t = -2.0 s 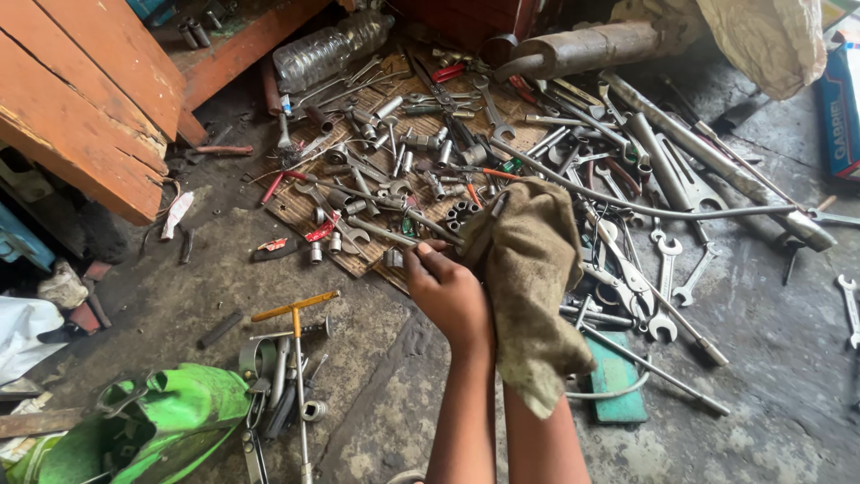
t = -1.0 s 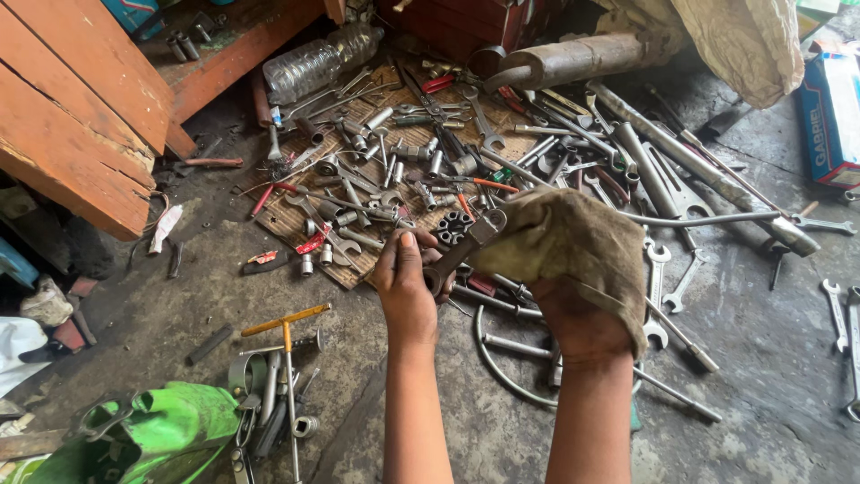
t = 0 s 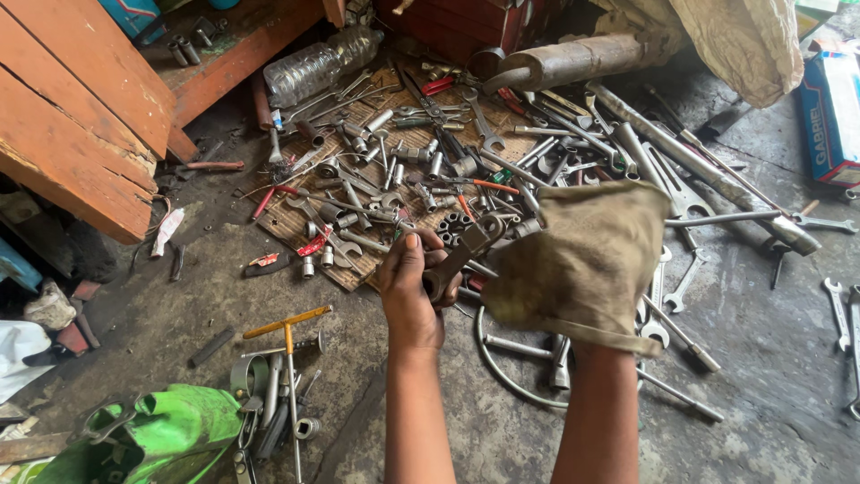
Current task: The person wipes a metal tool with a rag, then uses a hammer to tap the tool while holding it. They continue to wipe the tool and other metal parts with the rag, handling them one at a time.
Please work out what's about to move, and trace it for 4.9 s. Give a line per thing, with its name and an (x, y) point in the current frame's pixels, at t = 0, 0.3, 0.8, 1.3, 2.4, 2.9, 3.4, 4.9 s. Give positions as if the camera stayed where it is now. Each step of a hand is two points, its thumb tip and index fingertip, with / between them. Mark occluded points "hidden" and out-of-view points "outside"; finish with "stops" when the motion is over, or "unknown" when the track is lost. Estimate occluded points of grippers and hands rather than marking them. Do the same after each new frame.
dirty olive-brown rag: (586, 263) (563, 274) (542, 264) (513, 254) (549, 263) (569, 262) (573, 269) (551, 272)
dark metal tool with square head: (460, 255) (453, 253) (462, 243) (448, 233) (496, 243) (415, 244) (432, 237) (507, 258)
left hand: (409, 236)/(435, 242) (408, 237)/(437, 245) (410, 238)/(437, 247) (391, 234)/(417, 244) (447, 249)/(460, 256) (373, 250)/(398, 257) (389, 237)/(413, 244) (455, 233)/(475, 254)
right hand: (596, 205)/(575, 203) (580, 224)/(567, 217) (525, 207)/(510, 193) (503, 221)/(494, 206) (525, 242)/(536, 235) (614, 238)/(585, 221) (631, 254)/(596, 233) (549, 227)/(531, 224)

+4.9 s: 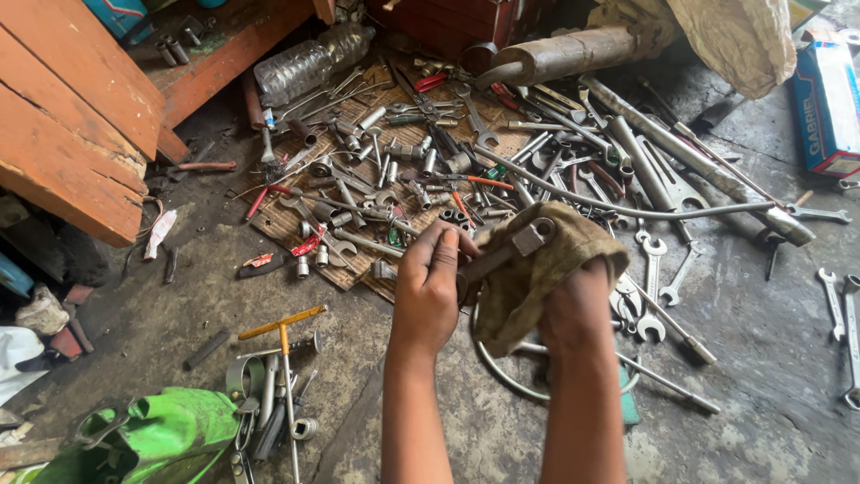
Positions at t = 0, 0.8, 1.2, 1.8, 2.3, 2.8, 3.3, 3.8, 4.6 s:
dirty olive-brown rag: (544, 269) (528, 278) (518, 276) (529, 286) (548, 263) (531, 267) (547, 275) (538, 275) (540, 276)
dark metal tool with square head: (500, 255) (504, 258) (496, 253) (500, 265) (493, 259) (490, 253) (492, 263) (493, 275) (496, 273)
left hand: (447, 231)/(468, 252) (457, 233)/(473, 252) (439, 230)/(460, 248) (450, 231)/(464, 247) (451, 234)/(462, 241) (445, 228)/(453, 235) (453, 234)/(460, 243) (470, 242)/(473, 249) (466, 243)/(472, 248)
right hand: (542, 224)/(524, 221) (539, 240)/(530, 227) (530, 255)/(528, 230) (546, 265)/(517, 242) (547, 240)/(537, 238) (545, 265)/(536, 231) (548, 249)/(538, 246) (538, 260)/(534, 266) (543, 250)/(535, 251)

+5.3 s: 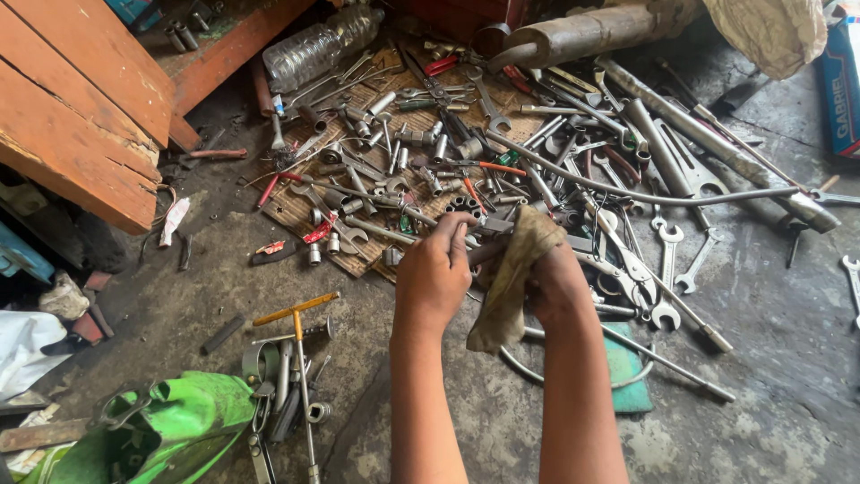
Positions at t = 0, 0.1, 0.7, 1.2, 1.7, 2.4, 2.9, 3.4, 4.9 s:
dirty olive-brown rag: (517, 269) (514, 269) (499, 268) (489, 269) (503, 259) (523, 243) (532, 248) (508, 247) (532, 231)
dark metal tool with square head: (488, 251) (485, 251) (471, 245) (462, 244) (469, 237) (492, 230) (489, 230) (474, 221) hidden
left hand: (460, 227)/(471, 222) (456, 228)/(468, 223) (437, 221)/(438, 192) (424, 221)/(429, 193) (431, 207)/(433, 180) (473, 209)/(478, 174) (449, 205)/(453, 160) (430, 199)/(432, 171) (503, 198)/(483, 160)
right hand: (528, 222)/(510, 229) (527, 223)/(507, 231) (507, 221)/(485, 230) (515, 222)/(489, 227) (527, 227)/(507, 219) (531, 222)/(521, 219) (554, 216)/(528, 217) (524, 220)/(513, 215) (535, 226)/(516, 214)

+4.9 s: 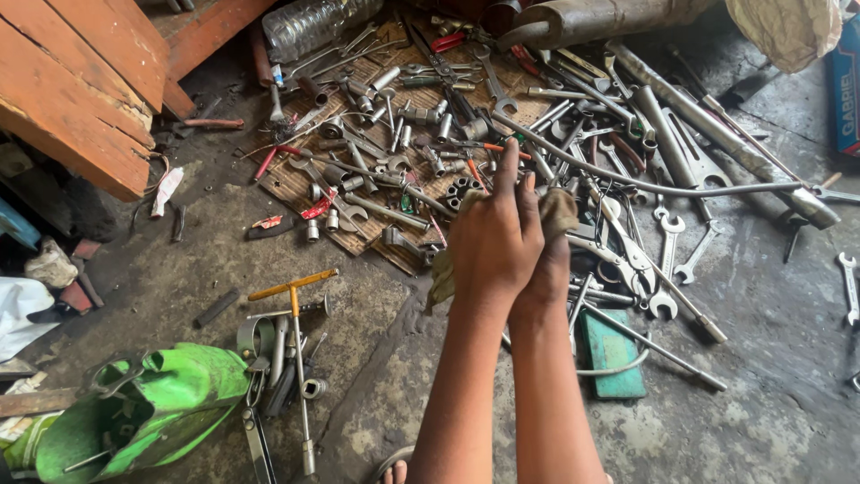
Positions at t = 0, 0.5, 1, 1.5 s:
dirty olive-brown rag: (552, 215) (550, 246) (565, 233) (570, 230)
dark metal tool with square head: hidden (548, 218) (538, 210) (527, 208)
left hand: (529, 179)/(509, 139) (507, 174)/(516, 178) (555, 206)/(535, 207) (541, 198)/(528, 185)
right hand: (555, 210)/(536, 197) (570, 236)/(545, 217) (603, 219)/(573, 202) (582, 209)/(552, 197)

